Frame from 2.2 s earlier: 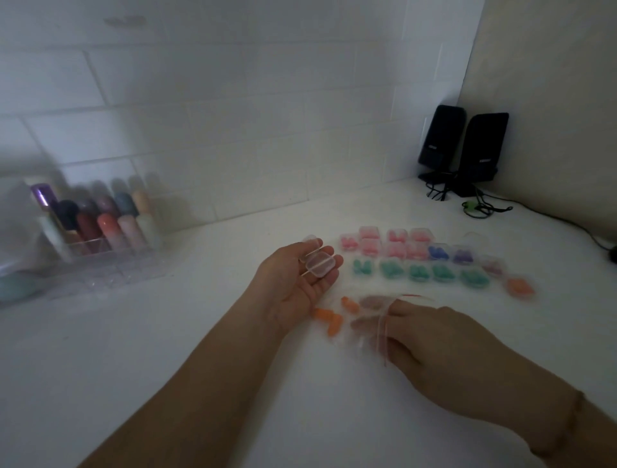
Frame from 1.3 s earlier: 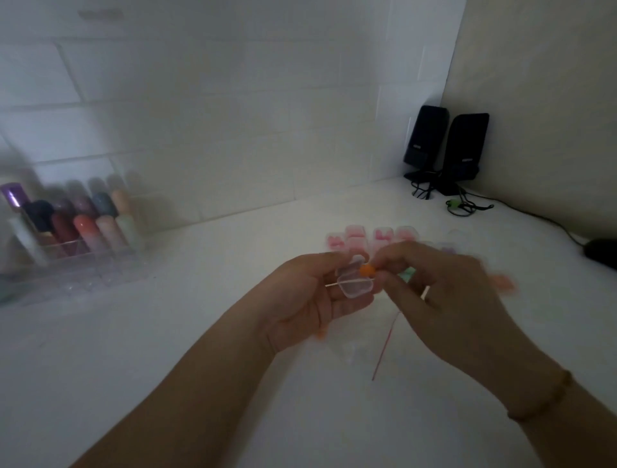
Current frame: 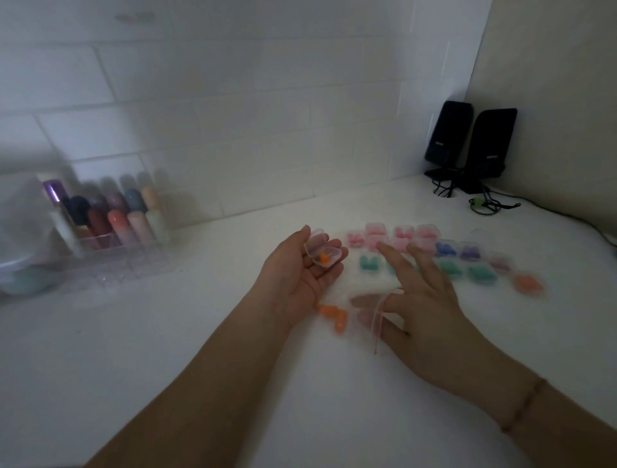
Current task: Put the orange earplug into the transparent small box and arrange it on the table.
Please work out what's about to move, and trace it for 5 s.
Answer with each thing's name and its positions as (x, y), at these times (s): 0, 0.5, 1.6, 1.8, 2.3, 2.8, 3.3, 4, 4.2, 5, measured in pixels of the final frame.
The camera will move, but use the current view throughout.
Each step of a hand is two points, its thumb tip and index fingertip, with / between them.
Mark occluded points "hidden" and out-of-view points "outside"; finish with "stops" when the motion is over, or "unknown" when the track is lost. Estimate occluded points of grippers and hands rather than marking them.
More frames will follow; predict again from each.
small transparent box: (325, 253) (325, 254) (387, 283) (389, 284) (398, 276) (436, 268) (534, 256) (530, 265) stops
small transparent box: (480, 235) (480, 235) (480, 235) (480, 235) (480, 235) hidden hidden hidden (510, 216) (418, 249)
orange earplug: (324, 258) (325, 258) (383, 291) (385, 289) hidden hidden hidden hidden hidden hidden
orange earplug: (340, 323) (346, 329) (392, 286) (395, 286) hidden hidden hidden hidden hidden hidden
clear plastic zip bag: (355, 320) (347, 316) (397, 329) stops
left hand: (313, 231)/(332, 241) (313, 231)/(330, 241) (387, 251)/(406, 267) (388, 261)/(406, 263) (403, 291)/(399, 204) (462, 287)/(454, 232) (554, 260)/(542, 241) (476, 228)/(490, 230) (522, 226)/(545, 182) (405, 240)/(435, 236)
right hand: (363, 316)/(343, 303) (339, 347)/(344, 318) (395, 294)/(385, 289) (400, 292)/(393, 287) (404, 269)/(390, 267) (469, 227)/(469, 218) outside outside outside (438, 248)/(435, 230)

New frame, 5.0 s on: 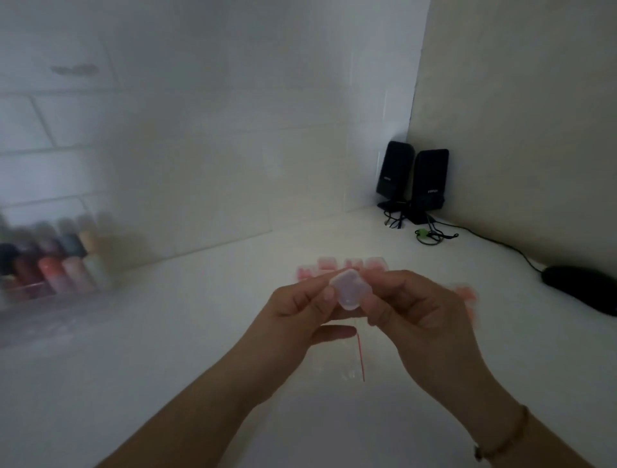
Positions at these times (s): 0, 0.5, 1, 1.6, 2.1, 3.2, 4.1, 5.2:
small transparent box: (350, 290) (354, 295) (351, 293) (346, 297) (290, 292) (238, 324) (223, 307) (236, 329)
orange earplug: hidden hidden hidden hidden (273, 361) (281, 350) (294, 324) (306, 362)
orange earplug: hidden hidden hidden (244, 368) (244, 368) (252, 349) (263, 326) (270, 361)
clear plastic zip bag: (335, 355) (335, 355) (335, 355) (335, 355) (335, 355) (313, 318) (328, 311) (315, 343)
left hand: (335, 283)/(365, 277) (338, 281)/(362, 273) (354, 308)/(353, 289) (349, 304)/(355, 292) (297, 297)/(308, 258) (269, 346)/(273, 317) (265, 320)/(262, 314) (263, 355)/(283, 339)
right hand: (360, 292)/(356, 274) (358, 305)/(358, 276) (373, 297)/(372, 301) (368, 298)/(367, 305) (373, 288)/(374, 286) (346, 317)/(322, 306) (344, 336)/(322, 339) (326, 369)/(324, 363)

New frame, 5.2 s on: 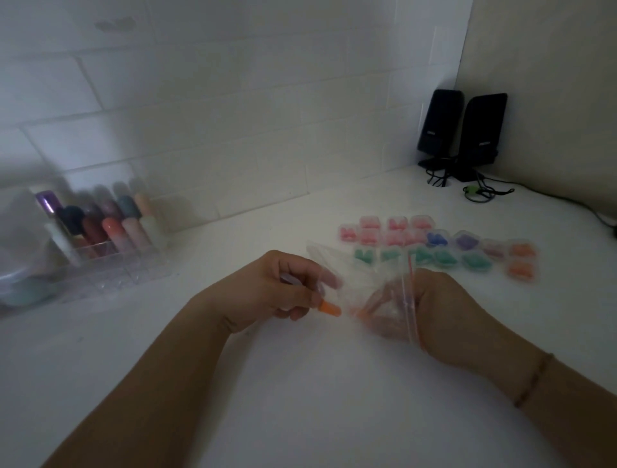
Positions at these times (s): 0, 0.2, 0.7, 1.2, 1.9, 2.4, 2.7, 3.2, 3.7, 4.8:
small transparent box: (291, 280) (295, 284) (296, 284) (296, 263) (337, 287) (276, 273) (290, 278) hidden hidden hidden
orange earplug: (359, 313) (370, 298) (425, 279) (415, 235) (333, 300) (277, 280) (297, 288) hidden hidden hidden
orange earplug: (329, 309) (330, 310) (327, 310) (332, 303) (332, 303) (332, 303) (333, 307) (335, 255) (337, 244) (364, 270)
clear plastic zip bag: (368, 294) (377, 282) (385, 273) (389, 287) (389, 287) (389, 287) (383, 261) (408, 224) (411, 250) (411, 268)
left hand: (318, 305)/(337, 291) (320, 306)/(337, 293) (321, 305)/(331, 292) (325, 241)/(321, 253) (338, 243)/(368, 260) (285, 241)/(301, 254) (306, 262)/(311, 263) (320, 244)/(337, 253) (321, 239)/(336, 246) (353, 260)/(346, 272)
right hand: (378, 320)/(375, 315) (362, 315)/(374, 305) (428, 293)/(428, 280) (409, 244)/(415, 238) (345, 312)/(326, 308) (447, 242)/(459, 290) (411, 263)/(425, 288) (472, 211)/(445, 240) (404, 282)/(387, 260) (380, 283)/(376, 290)

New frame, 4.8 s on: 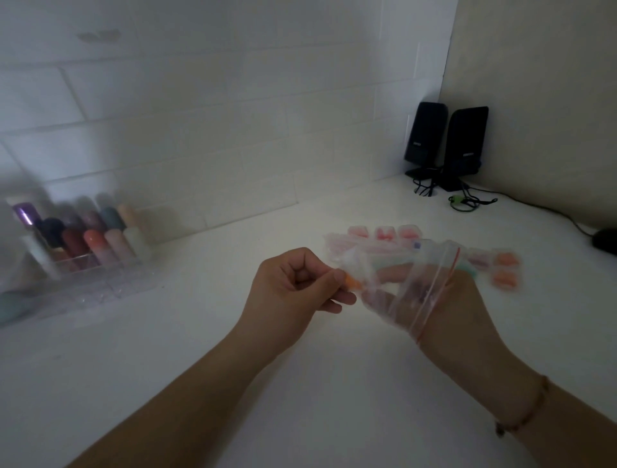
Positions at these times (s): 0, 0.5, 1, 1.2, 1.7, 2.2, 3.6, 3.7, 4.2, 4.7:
small transparent box: hidden hidden hidden hidden (277, 294) (259, 292) (340, 295) (342, 299) (349, 297) (352, 289)
orange earplug: hidden hidden hidden hidden (276, 298) (268, 299) (342, 304) (343, 308) hidden hidden
orange earplug: (351, 282) (353, 279) (355, 295) (355, 284) (408, 266) (512, 262) (362, 298) (352, 305) (353, 308) (358, 287)
clear plastic zip bag: (395, 281) (391, 281) (389, 293) (389, 284) (374, 258) (393, 266) stops
left hand: (339, 272)/(332, 285) (341, 275)/(338, 280) (348, 292)/(334, 294) (341, 281)/(327, 284) (275, 244)/(267, 248) (275, 305)/(276, 262) (333, 283)/(345, 275) (337, 283)/(345, 275) (344, 287)/(350, 276) (348, 291)/(349, 269)

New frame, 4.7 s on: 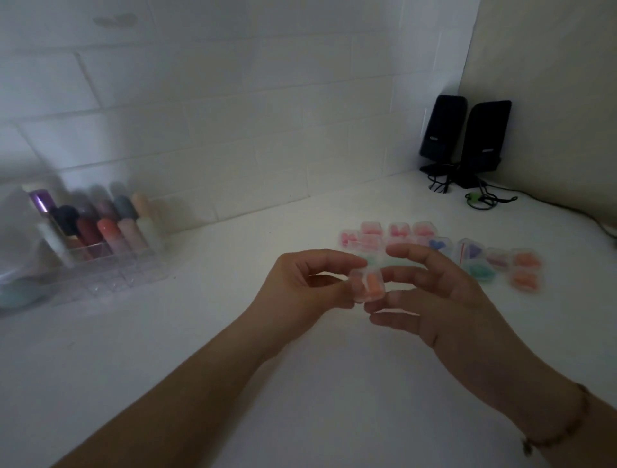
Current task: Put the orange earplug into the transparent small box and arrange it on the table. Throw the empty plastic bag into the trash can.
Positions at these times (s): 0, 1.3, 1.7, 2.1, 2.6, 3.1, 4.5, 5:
small transparent box: (367, 286) (566, 283) stops
clear plastic zip bag: (413, 265) (410, 264) (409, 243) (397, 251) (394, 269) (401, 326) (393, 246) (385, 254)
left hand: (364, 288)/(366, 266) (347, 286)/(359, 284) (352, 251)/(353, 230) (362, 269)/(352, 236) (328, 267)/(327, 240) (367, 302)/(379, 304) (343, 249)/(348, 236) (338, 247)/(336, 246)
right hand: (378, 298)/(382, 253) (427, 302)/(439, 316) (468, 242)/(454, 268) (470, 245)/(477, 237) (459, 255)/(465, 229) (461, 271)/(462, 242) (424, 250)/(464, 184) (415, 272)/(423, 266)

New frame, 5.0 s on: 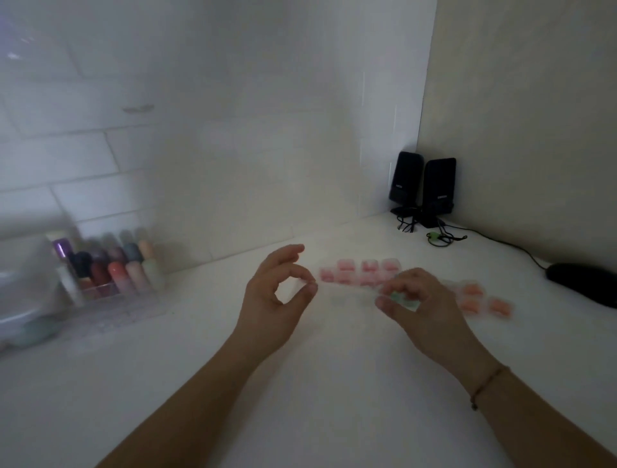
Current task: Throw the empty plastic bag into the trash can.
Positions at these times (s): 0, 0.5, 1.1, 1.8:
clear plastic zip bag: (349, 288) (406, 298) outside outside
left hand: (312, 283)/(310, 282) (392, 313)/(392, 278) outside outside
right hand: (375, 302)/(379, 297) (450, 271)/(451, 274) unknown

